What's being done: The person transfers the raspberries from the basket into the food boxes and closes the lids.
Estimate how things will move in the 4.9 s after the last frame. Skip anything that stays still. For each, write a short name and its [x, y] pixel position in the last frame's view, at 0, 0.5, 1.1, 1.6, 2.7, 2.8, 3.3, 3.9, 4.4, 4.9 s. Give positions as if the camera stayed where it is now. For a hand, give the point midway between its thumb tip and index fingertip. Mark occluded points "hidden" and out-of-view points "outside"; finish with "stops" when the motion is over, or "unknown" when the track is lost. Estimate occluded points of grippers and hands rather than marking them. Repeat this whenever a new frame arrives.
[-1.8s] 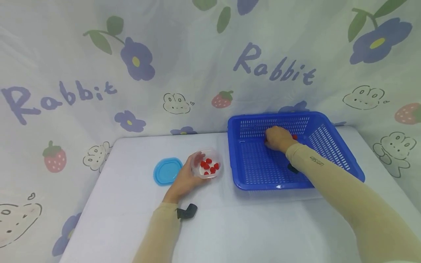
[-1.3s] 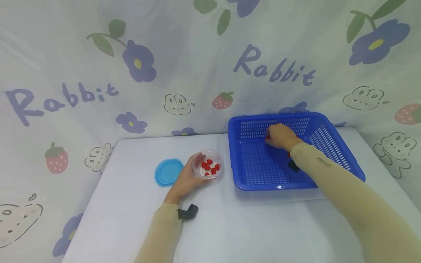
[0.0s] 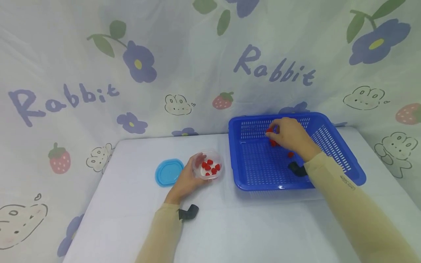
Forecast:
red raspberry: [269, 131] [265, 131] [250, 139] [237, 147] [209, 158] [207, 159] [198, 164] [198, 164] [203, 161] [203, 162]
right hand: [262, 132] [257, 135] [240, 143] [227, 151] [201, 161] [198, 161] [190, 166] [190, 165] [195, 161] [196, 163]

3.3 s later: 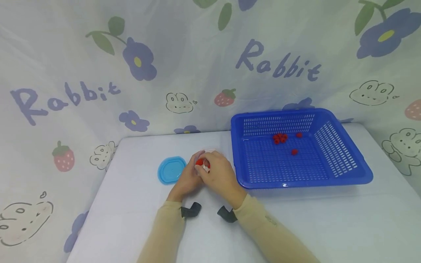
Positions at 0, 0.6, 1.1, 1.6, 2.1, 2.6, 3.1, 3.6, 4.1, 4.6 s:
red raspberry: [200, 162] [200, 162] [205, 159] [205, 160] [207, 163] [206, 163] [207, 164] [205, 169] stops
right hand: [192, 164] [192, 164] [197, 159] [198, 161] [198, 162] [198, 162] [196, 163] [188, 165] [194, 157] [207, 148]

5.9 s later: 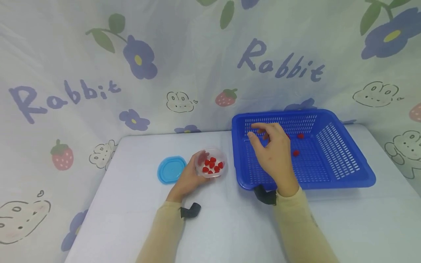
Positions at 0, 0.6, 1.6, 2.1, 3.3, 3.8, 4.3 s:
right hand: [244, 130] [263, 119] [278, 122] [284, 128] unknown

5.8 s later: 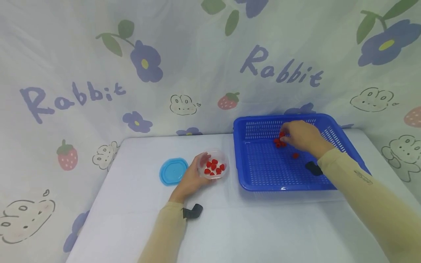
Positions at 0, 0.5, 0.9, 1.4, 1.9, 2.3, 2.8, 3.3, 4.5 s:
red raspberry: [282, 134] [281, 135] [278, 136] [274, 142] [263, 148] [250, 153] [232, 158] [222, 158] [206, 162]
right hand: [276, 138] [274, 139] [271, 141] [266, 145] [255, 152] [242, 157] [224, 161] [214, 161] [198, 162]

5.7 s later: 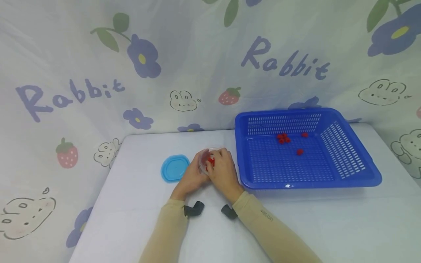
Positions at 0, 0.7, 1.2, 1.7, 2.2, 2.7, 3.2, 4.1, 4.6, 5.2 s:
right hand: [203, 158] [198, 159] [194, 158] [205, 149] [219, 143] [244, 139] [264, 131] [283, 118] [285, 122] [284, 130]

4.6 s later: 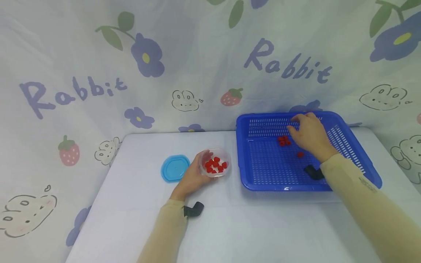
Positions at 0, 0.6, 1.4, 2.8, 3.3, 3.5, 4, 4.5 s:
red raspberry: hidden [288, 143] [288, 142] [288, 138] [287, 133] [286, 130] [280, 125] [279, 124]
right hand: [286, 124] [285, 132] [286, 144] [283, 141] [282, 134] [280, 131] [274, 127] [271, 128]

